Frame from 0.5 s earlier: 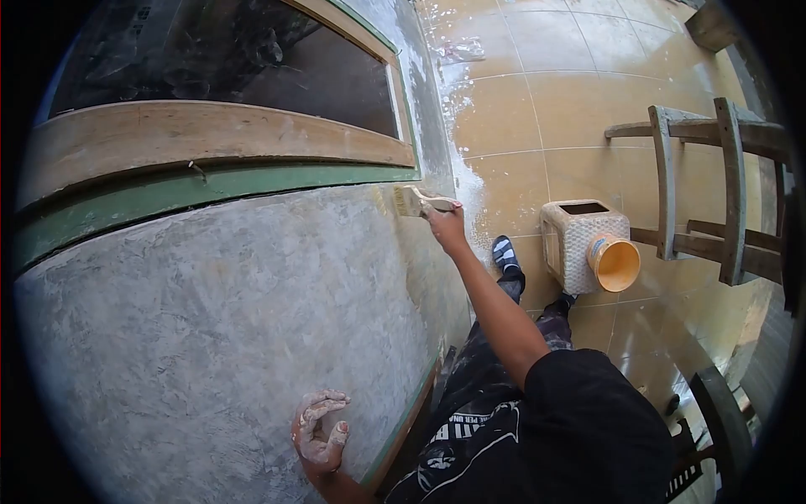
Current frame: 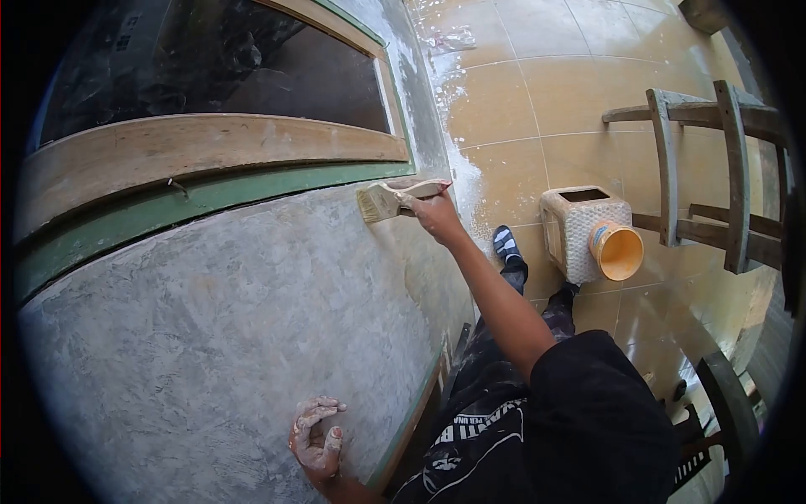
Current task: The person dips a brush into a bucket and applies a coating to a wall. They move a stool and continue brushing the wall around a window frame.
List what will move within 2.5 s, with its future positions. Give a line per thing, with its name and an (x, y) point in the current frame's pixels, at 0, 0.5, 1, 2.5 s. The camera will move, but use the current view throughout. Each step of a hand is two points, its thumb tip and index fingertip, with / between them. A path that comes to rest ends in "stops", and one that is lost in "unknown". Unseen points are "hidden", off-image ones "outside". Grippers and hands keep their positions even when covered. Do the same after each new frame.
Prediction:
wide paintbrush with pale handle: (394, 199) (418, 194) (399, 229) (398, 223)
right hand: (406, 194)/(400, 185) (418, 202)/(417, 193) (409, 226)/(405, 217) (409, 230)/(405, 226)

